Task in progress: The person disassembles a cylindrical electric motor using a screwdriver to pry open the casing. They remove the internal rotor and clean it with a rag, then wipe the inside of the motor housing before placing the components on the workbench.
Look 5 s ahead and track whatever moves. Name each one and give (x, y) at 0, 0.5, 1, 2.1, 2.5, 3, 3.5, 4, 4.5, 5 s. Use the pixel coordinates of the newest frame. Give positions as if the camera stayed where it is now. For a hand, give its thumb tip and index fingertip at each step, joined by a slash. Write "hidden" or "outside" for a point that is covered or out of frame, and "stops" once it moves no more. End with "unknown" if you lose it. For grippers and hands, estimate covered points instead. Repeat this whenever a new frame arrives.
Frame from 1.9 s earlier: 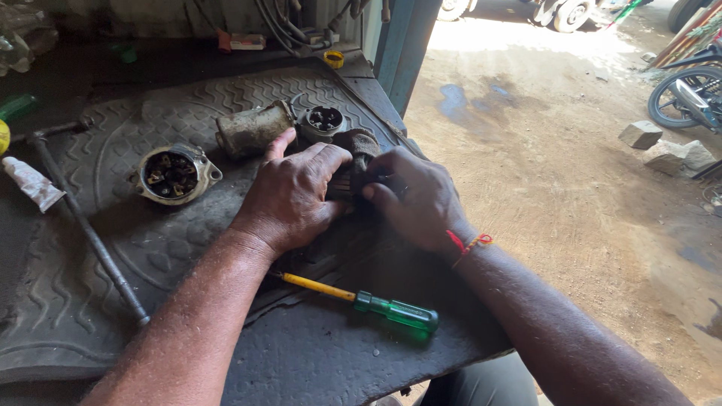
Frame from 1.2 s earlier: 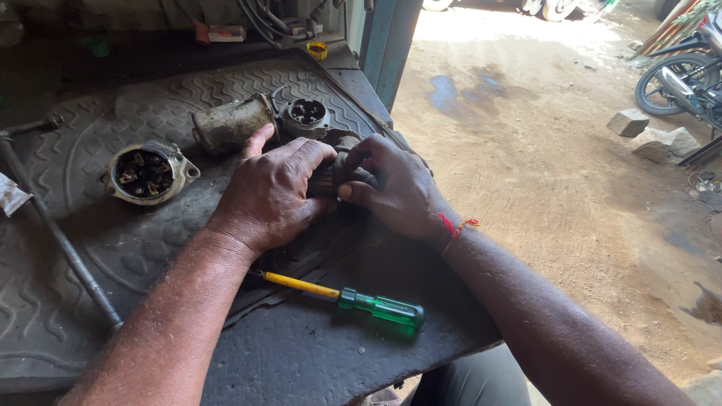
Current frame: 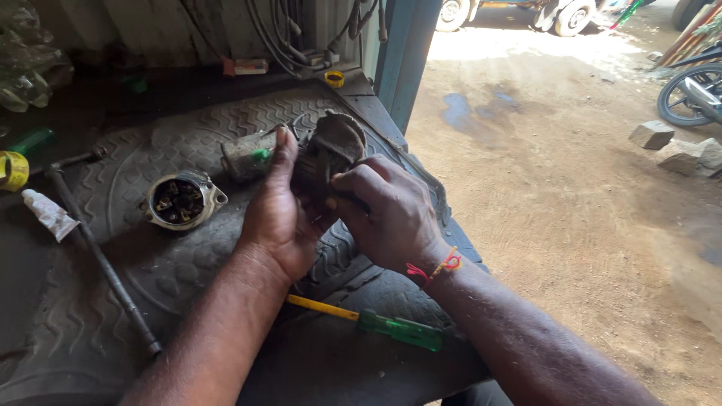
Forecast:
motor rotor with copper windings: (307, 171) (303, 172) (295, 176) (287, 163) stops
dark dirty rag: (337, 144) (332, 154) (336, 153) (332, 213) (351, 161) (339, 168) (331, 202) (331, 204) (326, 206) (321, 214)
wad of green threads: (261, 155) (253, 155) hidden (230, 174) hidden hidden hidden hidden hidden hidden
left hand: (282, 137)/(319, 149) (275, 140)/(302, 137) (267, 141)/(294, 143) (283, 133)/(309, 153) (276, 135)/(297, 139) (276, 133)/(295, 140) (286, 139)/(302, 142) (298, 142)/(308, 145) stops
right hand: (331, 205)/(338, 187) (325, 201)/(338, 183) (328, 206)/(342, 185) (340, 187)/(347, 174) (338, 198)/(357, 184) (333, 190)/(353, 172) (338, 192)/(353, 178) (344, 181)/(357, 167) stops

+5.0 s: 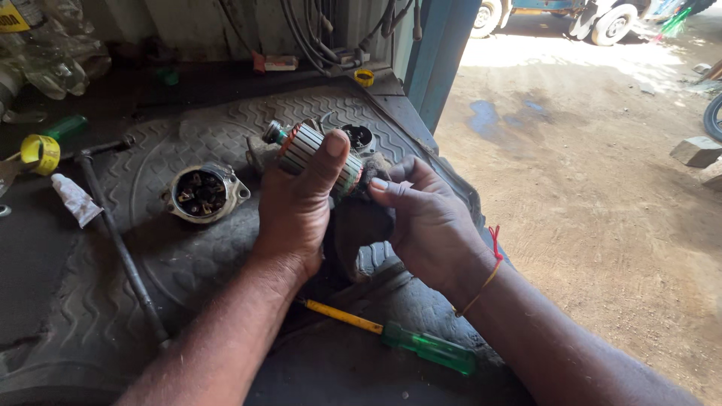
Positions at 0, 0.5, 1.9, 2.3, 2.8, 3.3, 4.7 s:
motor rotor with copper windings: (318, 158) (318, 164) (129, 75) (99, 70) (175, 92) (190, 103) (322, 176)
dark dirty rag: (363, 214) (355, 212) (349, 177) (349, 177) (349, 177) (349, 177) hidden
round brush holder cap with red wire: (203, 193) (203, 193) (224, 190) (218, 211) (231, 240) (221, 245) (221, 245)
wad of green threads: hidden hidden (188, 77) (153, 70) (219, 91) (232, 101) (344, 197)
left hand: (334, 137)/(338, 141) (335, 137)/(341, 151) (75, 12)/(127, 10) (22, 14)/outside (132, 35)/(173, 40) (160, 49)/(198, 36) (337, 153)/(339, 172)
right hand: (378, 179)/(394, 165) (381, 174)/(388, 169) (237, 183)/(249, 165) (266, 213)/(250, 178) (290, 246)/(259, 196) (314, 217)/(304, 190) (356, 161)/(364, 107)

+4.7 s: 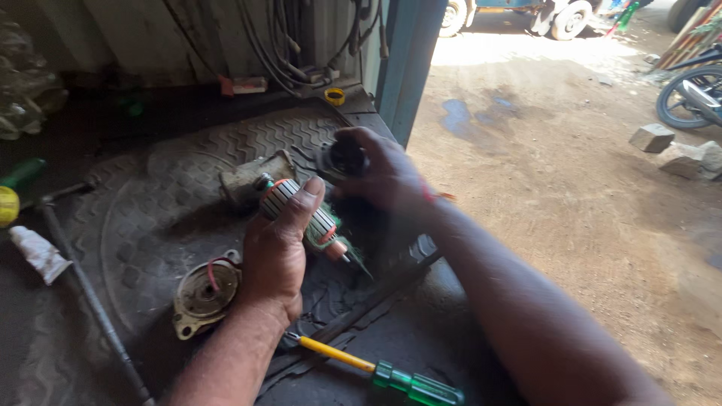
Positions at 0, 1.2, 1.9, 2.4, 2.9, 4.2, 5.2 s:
motor rotor with copper windings: (301, 212) (296, 214) (294, 214) (294, 213) (308, 217) (309, 217) (282, 223)
dark dirty rag: hidden hidden (433, 201) (392, 340) (381, 338) (385, 323) (391, 298)
round brush holder cap with grey wire: (345, 158) (378, 211) (370, 209) stops
wad of green threads: (326, 231) hidden (309, 234) (316, 239) (323, 244) (328, 233) (350, 231)
left hand: (314, 189)/(318, 204) (312, 189)/(315, 196) (303, 182)/(308, 194) (309, 184)/(315, 201) (333, 191)/(331, 214) (328, 187)/(311, 195) (265, 191)/(263, 176)
right hand: (335, 188)/(339, 132) (367, 242)/(392, 164) (408, 192)/(413, 185) (369, 281)/(378, 256) (329, 261)/(349, 250) (337, 253)/(352, 243) (377, 221)/(388, 214)

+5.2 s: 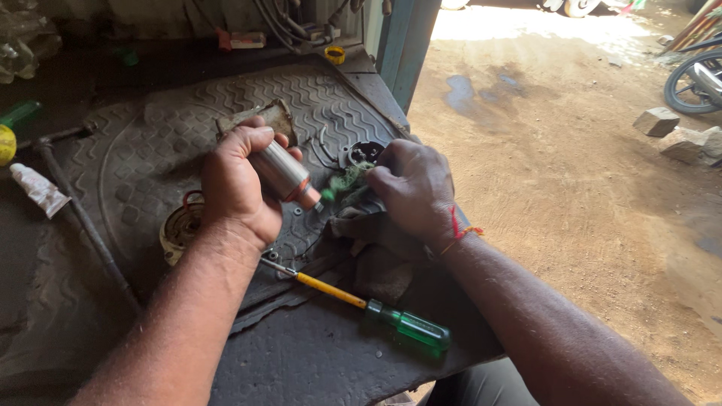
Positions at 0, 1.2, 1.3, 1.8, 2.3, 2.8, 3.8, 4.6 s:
motor rotor with copper windings: (280, 169) (287, 181) (291, 184) (325, 177) (380, 219) (388, 234) (395, 242) (395, 242)
dark dirty rag: (381, 242) (413, 222) (419, 213) (409, 229) (483, 188) (460, 205) (396, 194) (396, 194)
round brush holder cap with red wire: (183, 229) (183, 229) (183, 229) (183, 229) (183, 229) (183, 229) (183, 229) (211, 207)
wad of green threads: (345, 182) (383, 187) (402, 172) (391, 194) (427, 196) (417, 209) hidden hidden
left hand: (264, 135)/(263, 122) (283, 128)/(271, 122) (290, 128)/(277, 118) (345, 187)/(334, 126) (377, 244)/(395, 168) (385, 266)/(387, 218) (252, 244)/(199, 161) (170, 167)/(230, 185)
right hand: (372, 173)/(383, 169) (406, 214)/(414, 198) (417, 193)/(441, 181) (428, 200)/(427, 185) (517, 154)/(548, 137) (477, 163)/(478, 155) (403, 199)/(404, 186) (406, 201)/(408, 186)

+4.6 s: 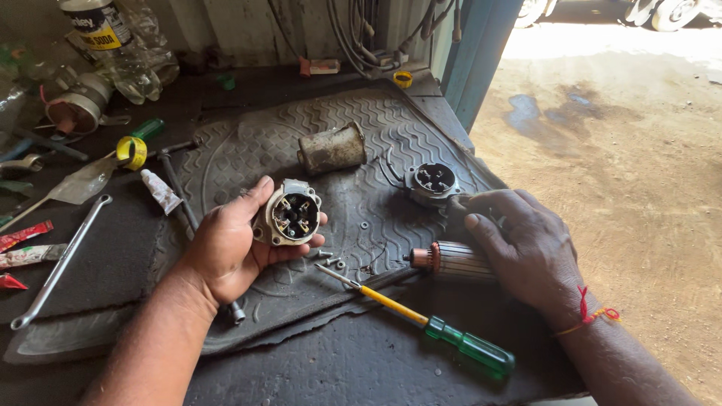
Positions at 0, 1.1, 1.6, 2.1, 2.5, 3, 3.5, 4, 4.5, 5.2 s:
dark dirty rag: (459, 214) (459, 214) (459, 214) (459, 214) (459, 214) (459, 214) (459, 214) (459, 214) (471, 224) hidden
left hand: (264, 178)/(308, 196) (279, 184)/(309, 200) (272, 180)/(302, 195) (274, 177)/(305, 196) (277, 180)/(307, 197) (283, 189)/(303, 197) (287, 192)/(306, 196) (271, 183)/(269, 198) (274, 182)/(269, 206) (266, 183)/(275, 197)
right hand: (470, 221)/(472, 206) (470, 218)/(473, 203) (471, 220)/(472, 204) (472, 220)/(471, 204) (471, 219)/(470, 203) (474, 218)/(474, 203) (471, 218)/(470, 201) (479, 217)/(479, 202) (475, 203)/(482, 201) (430, 216)/(442, 157)

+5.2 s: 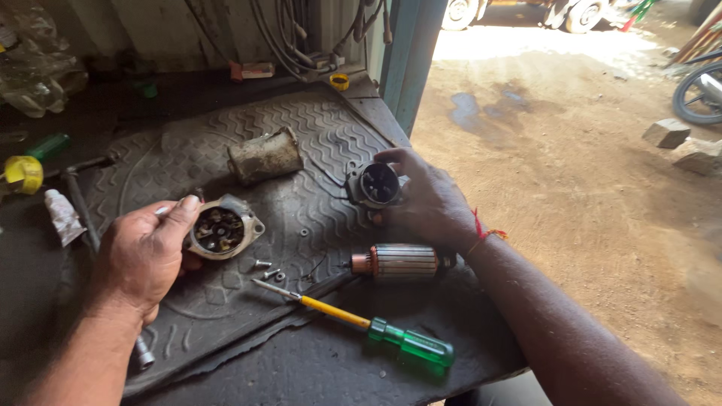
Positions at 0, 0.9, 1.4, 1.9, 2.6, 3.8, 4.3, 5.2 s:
round brush holder cap with red wire: (221, 230) (219, 234) (230, 225) (231, 218) (230, 222) (157, 215) stops
round brush holder cap with grey wire: (376, 184) (372, 188) (374, 187) (373, 187) (377, 188) (276, 212) (267, 221) (263, 221)
left hand: (191, 201)/(206, 215) (189, 207)/(212, 220) (198, 214)/(220, 208) (205, 212)/(215, 201) (199, 224)/(211, 202) (209, 157)/(263, 163) (200, 154)/(260, 172) (181, 147)/(267, 175)
right hand: (373, 220)/(380, 159) (368, 225)/(383, 164) (368, 225)/(382, 166) (366, 223)/(383, 165) (373, 222)/(384, 163) (263, 258)/(277, 171) (362, 176)/(357, 168) (350, 204)/(343, 195)

